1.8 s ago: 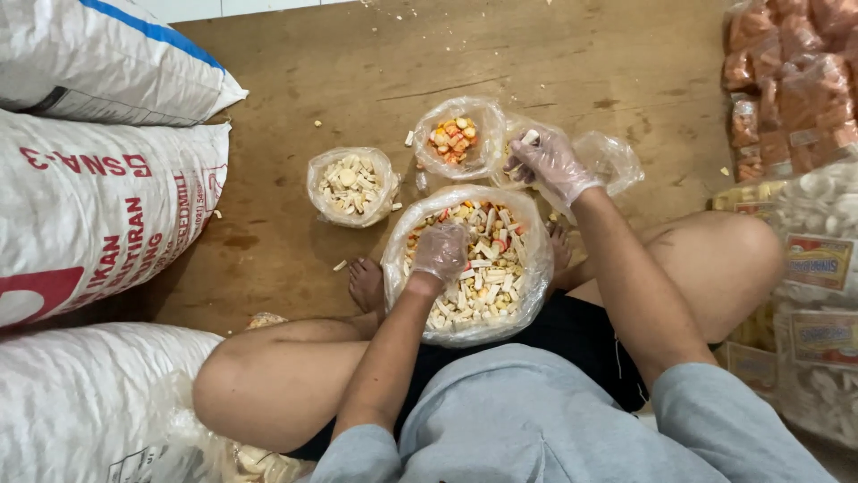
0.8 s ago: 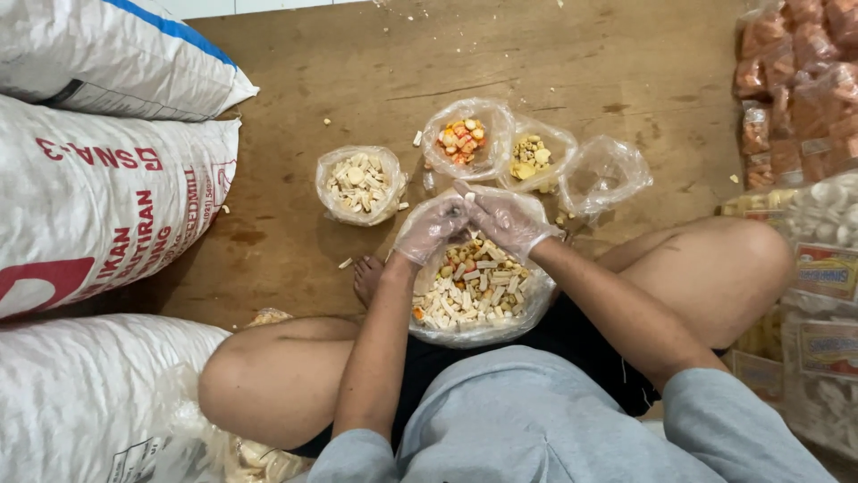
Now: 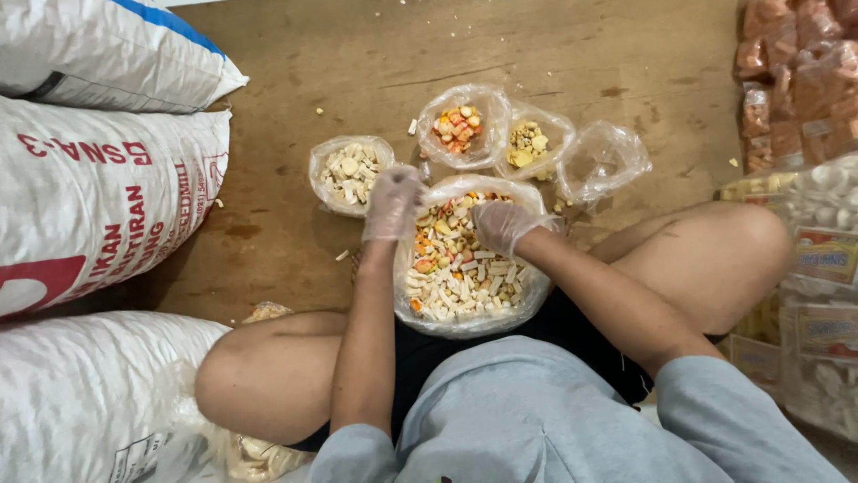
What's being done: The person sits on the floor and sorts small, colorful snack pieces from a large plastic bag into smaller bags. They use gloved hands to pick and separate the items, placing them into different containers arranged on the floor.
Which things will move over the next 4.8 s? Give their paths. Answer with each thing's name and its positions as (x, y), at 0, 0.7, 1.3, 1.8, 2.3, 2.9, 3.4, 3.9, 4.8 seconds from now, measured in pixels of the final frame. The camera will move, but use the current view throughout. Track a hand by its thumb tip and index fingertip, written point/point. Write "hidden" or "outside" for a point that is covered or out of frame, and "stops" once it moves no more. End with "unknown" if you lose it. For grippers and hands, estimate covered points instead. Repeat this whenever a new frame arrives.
left hand: (418, 178)/(422, 180) (460, 232)/(458, 239) (443, 184)/(442, 180) (447, 216)/(433, 215) (452, 232)/(450, 230) (455, 234)/(450, 226) (436, 211)/(451, 210) (450, 229)/(446, 223) (452, 221)/(437, 220)
right hand: (485, 234)/(487, 227) (476, 220)/(468, 210) (472, 187)/(467, 179) (474, 226)/(460, 209) (472, 222)/(465, 213) (457, 198)/(455, 203) (446, 181)/(443, 202) (460, 232)/(460, 218) (467, 164)/(467, 165)

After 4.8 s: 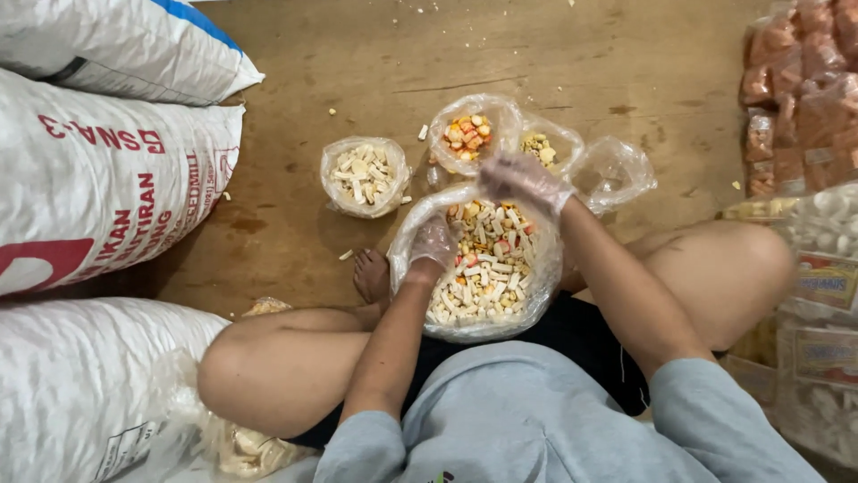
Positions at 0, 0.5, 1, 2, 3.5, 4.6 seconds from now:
round yellow chip: hidden hidden hidden (470, 198) (525, 136) hidden
left hand: (460, 226)/(445, 224) (428, 234)/(418, 233) (455, 236)/(447, 218) (464, 234)/(450, 217) (373, 173)/(364, 171) (478, 253)/(455, 241)
right hand: (479, 170)/(480, 172) (474, 199)/(472, 219) (473, 201)/(474, 216) (474, 214)/(471, 211) (531, 149)/(536, 156) (471, 251)/(465, 226)

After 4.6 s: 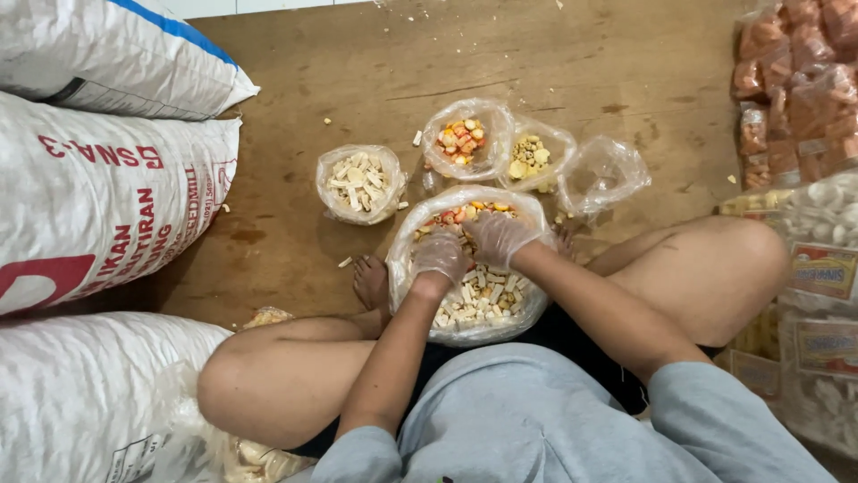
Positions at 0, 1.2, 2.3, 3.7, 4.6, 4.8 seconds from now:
small yellowish ring snacks: hidden (463, 233) (451, 218) hidden hidden (461, 223)
left hand: (475, 256)/(452, 245) (456, 214)/(464, 210) (441, 193)/(458, 198) (467, 250)/(451, 246) (462, 239)/(455, 245) (467, 236)/(462, 243)
right hand: (468, 255)/(462, 230) (480, 214)/(469, 188) (459, 227)/(457, 214) (483, 210)/(473, 193) (472, 225)/(467, 215) (456, 239)/(453, 222)

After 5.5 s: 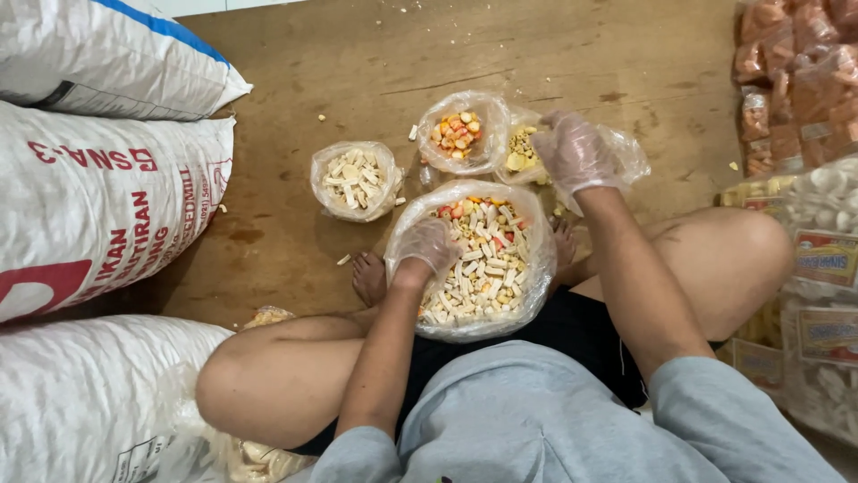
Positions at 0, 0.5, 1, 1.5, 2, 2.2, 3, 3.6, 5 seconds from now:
white snack stick pieces: hidden hidden hidden (475, 194) (474, 189) (473, 216) (459, 204) (447, 195) hidden
left hand: (460, 255)/(445, 243) (465, 263)/(446, 259) (468, 241)/(467, 242) (450, 199)/(452, 198) (465, 214)/(465, 213) (484, 240)/(474, 234) (469, 221)/(454, 223) (446, 211)/(440, 224) (435, 177)/(401, 146)
right hand: (530, 145)/(536, 131) (473, 260)/(479, 247) (479, 235)/(484, 227) (482, 194)/(481, 191) (478, 199)/(480, 197) (479, 212)/(483, 211) (465, 213)/(464, 203) (454, 203)/(440, 182) (419, 280)/(431, 273)

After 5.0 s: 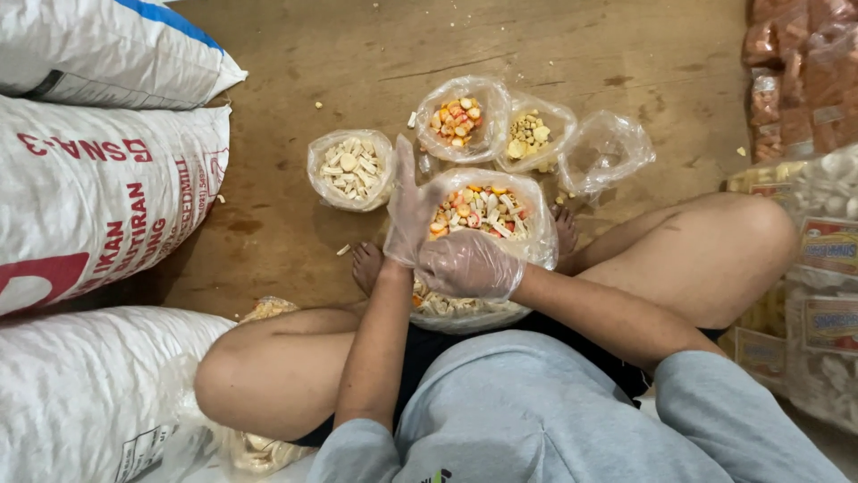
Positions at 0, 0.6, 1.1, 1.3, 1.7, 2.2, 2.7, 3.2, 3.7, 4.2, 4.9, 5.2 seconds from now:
left hand: (436, 169)/(401, 137) (333, 199)/(389, 127) (338, 208)/(410, 132) (340, 204)/(423, 135) (373, 193)/(437, 173) (457, 250)/(444, 247) (441, 218)/(420, 219) (455, 231)/(451, 193) (461, 230)/(456, 201) (465, 229)/(458, 207) (454, 231)/(450, 214) (451, 225)/(448, 213)
right hand: (420, 274)/(432, 267) (418, 279)/(428, 272) (409, 305)/(417, 292) (408, 308)/(414, 292) (456, 271)/(464, 248) (460, 233)/(461, 226) (456, 226)/(464, 212) (456, 227)/(456, 211) (464, 242)/(456, 223) (477, 192)/(460, 169) (468, 215)/(461, 205) (461, 216)/(460, 211)

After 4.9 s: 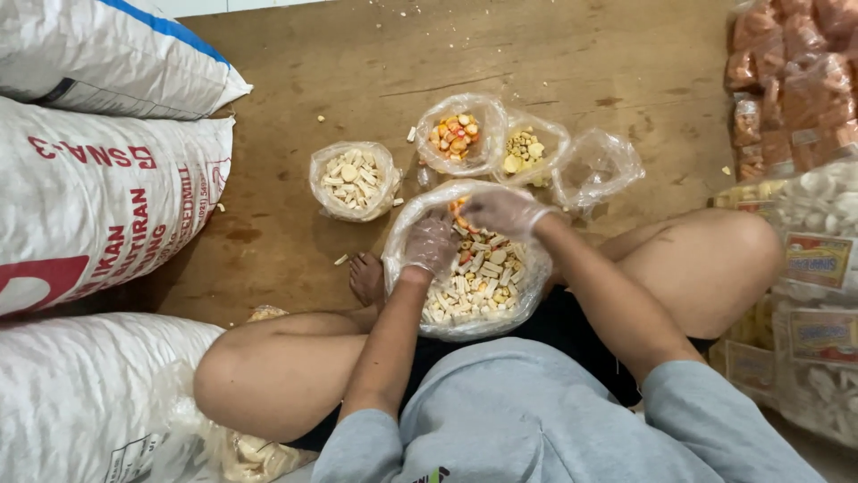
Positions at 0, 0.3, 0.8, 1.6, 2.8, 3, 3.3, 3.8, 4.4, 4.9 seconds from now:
left hand: (452, 241)/(448, 224) (449, 235)/(446, 223) (439, 239)/(437, 234) (434, 237)/(435, 235) (431, 234)/(431, 232) (432, 234)/(430, 231) (434, 231)/(431, 231) (447, 248)/(439, 244) (464, 254)/(456, 234) (461, 222)/(461, 227)
right hand: (467, 223)/(460, 214) (458, 226)/(458, 222) (449, 223)/(443, 216) (460, 243)/(455, 244) (464, 222)/(466, 222) (471, 223)/(474, 223) (463, 232)/(472, 226) (424, 228)/(424, 214) (493, 243)/(493, 231) (492, 236)/(497, 225)

